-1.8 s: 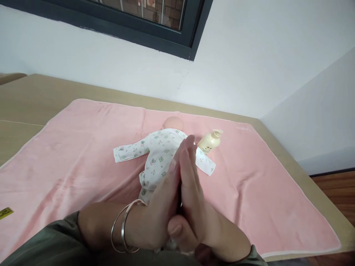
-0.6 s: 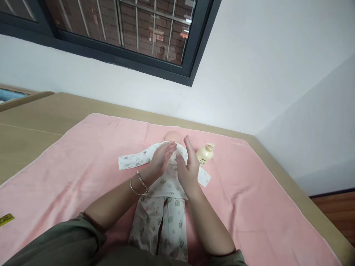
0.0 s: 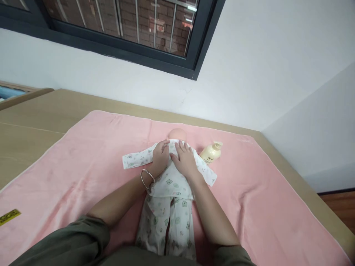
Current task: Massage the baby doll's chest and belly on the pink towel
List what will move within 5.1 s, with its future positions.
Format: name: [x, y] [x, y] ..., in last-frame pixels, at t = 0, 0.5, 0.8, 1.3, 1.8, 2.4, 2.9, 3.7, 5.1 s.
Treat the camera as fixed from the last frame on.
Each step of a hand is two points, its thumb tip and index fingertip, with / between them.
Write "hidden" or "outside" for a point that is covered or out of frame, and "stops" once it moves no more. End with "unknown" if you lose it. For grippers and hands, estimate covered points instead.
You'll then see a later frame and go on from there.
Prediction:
left hand: [166, 146]/[170, 142] [166, 144]/[170, 143] [165, 143]/[170, 142] [168, 147]/[172, 143] [172, 152]/[172, 145] [171, 154]/[171, 154] [172, 153]/[173, 148] [174, 156]/[173, 147] [176, 159]/[176, 150]
right hand: [171, 154]/[176, 144] [178, 151]/[184, 146] [170, 158]/[167, 148] [175, 155]/[171, 147] [176, 156]/[179, 150] [174, 155]/[175, 152] [180, 152]/[180, 146] [178, 150]/[182, 144] [181, 152]/[182, 145]

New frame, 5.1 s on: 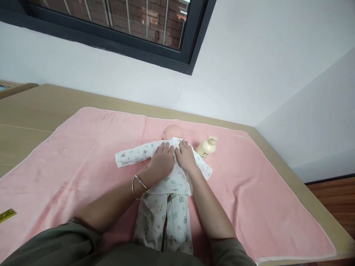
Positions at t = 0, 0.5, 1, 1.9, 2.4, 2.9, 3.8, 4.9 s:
baby doll in white patterned pajamas: [169, 180] [166, 180] [167, 180] [167, 180] [166, 181] [167, 181] [166, 180] [174, 189]
left hand: [172, 154]/[173, 146] [168, 150]/[168, 148] [169, 147]/[169, 141] [170, 150]/[170, 143] [168, 149]/[168, 148] [170, 151]/[171, 144] [165, 140]/[168, 138] [184, 130]/[188, 126]
right hand: [177, 148]/[178, 141] [171, 152]/[173, 143] [174, 148]/[176, 139] [173, 149]/[176, 142] [172, 153]/[176, 145] [175, 148]/[178, 142] [174, 149]/[171, 140] [198, 142]/[198, 126]

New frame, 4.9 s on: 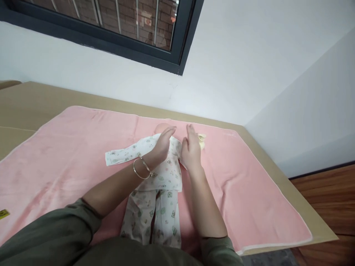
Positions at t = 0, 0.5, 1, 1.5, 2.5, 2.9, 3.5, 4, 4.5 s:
left hand: [172, 127]/[177, 124] [182, 127]/[195, 129] [165, 133]/[174, 127] [142, 129]/[160, 124] [146, 138]/[161, 136] [146, 134]/[148, 129] [155, 141]/[160, 140] [153, 140]/[158, 139] [152, 141]/[157, 140]
right hand: [186, 138]/[186, 123] [194, 138]/[196, 130] [136, 161]/[151, 133] [143, 146]/[146, 122] [145, 155]/[144, 139] [157, 148]/[155, 139] [162, 146]/[164, 139] [159, 148]/[164, 139] [164, 145]/[170, 138]

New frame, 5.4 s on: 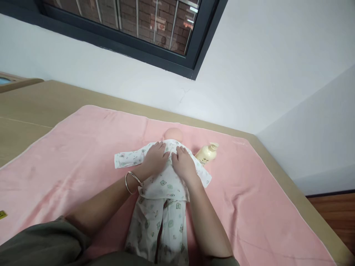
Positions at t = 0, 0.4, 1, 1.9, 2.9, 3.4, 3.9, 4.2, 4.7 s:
left hand: [167, 151]/[166, 145] [167, 154]/[168, 152] [166, 151]/[167, 152] [168, 154]/[170, 148] [167, 152]/[167, 146] [166, 151]/[166, 147] [168, 151]/[167, 144] [167, 154]/[168, 150] [168, 153]/[169, 150]
right hand: [174, 152]/[177, 146] [168, 157]/[173, 148] [171, 157]/[174, 148] [173, 153]/[176, 146] [173, 155]/[171, 153] [171, 158]/[173, 151] [175, 151]/[177, 144] [174, 151]/[177, 144] [173, 154]/[172, 148]

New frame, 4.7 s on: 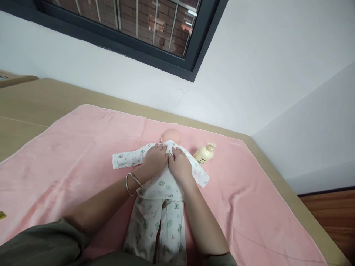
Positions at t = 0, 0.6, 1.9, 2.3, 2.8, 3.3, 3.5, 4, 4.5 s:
left hand: [167, 153]/[167, 150] [165, 150]/[164, 152] [166, 151]/[165, 149] [156, 141]/[153, 129] [157, 141]/[156, 130] [161, 145]/[161, 136] [170, 155]/[171, 145] [194, 142]/[199, 144] [190, 137]/[203, 139]
right hand: [172, 155]/[171, 148] [170, 157]/[167, 152] [176, 148]/[178, 141] [165, 154]/[168, 143] [164, 155]/[167, 144] [166, 154]/[167, 145] [182, 148]/[180, 138] [207, 146]/[209, 137] [193, 145]/[196, 138]

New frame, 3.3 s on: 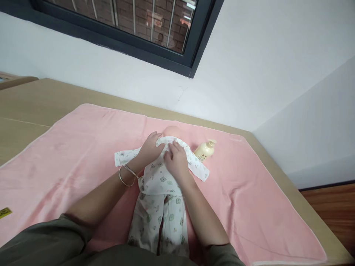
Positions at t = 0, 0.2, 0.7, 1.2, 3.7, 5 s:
left hand: [162, 143]/[162, 133] [171, 151]/[172, 142] [194, 138]/[200, 140] [190, 134]/[204, 135] unknown
right hand: [167, 151]/[168, 142] [182, 145]/[181, 135] [207, 143]/[210, 134] [193, 141]/[196, 134] [193, 205]/[224, 151] [164, 153]/[162, 144]

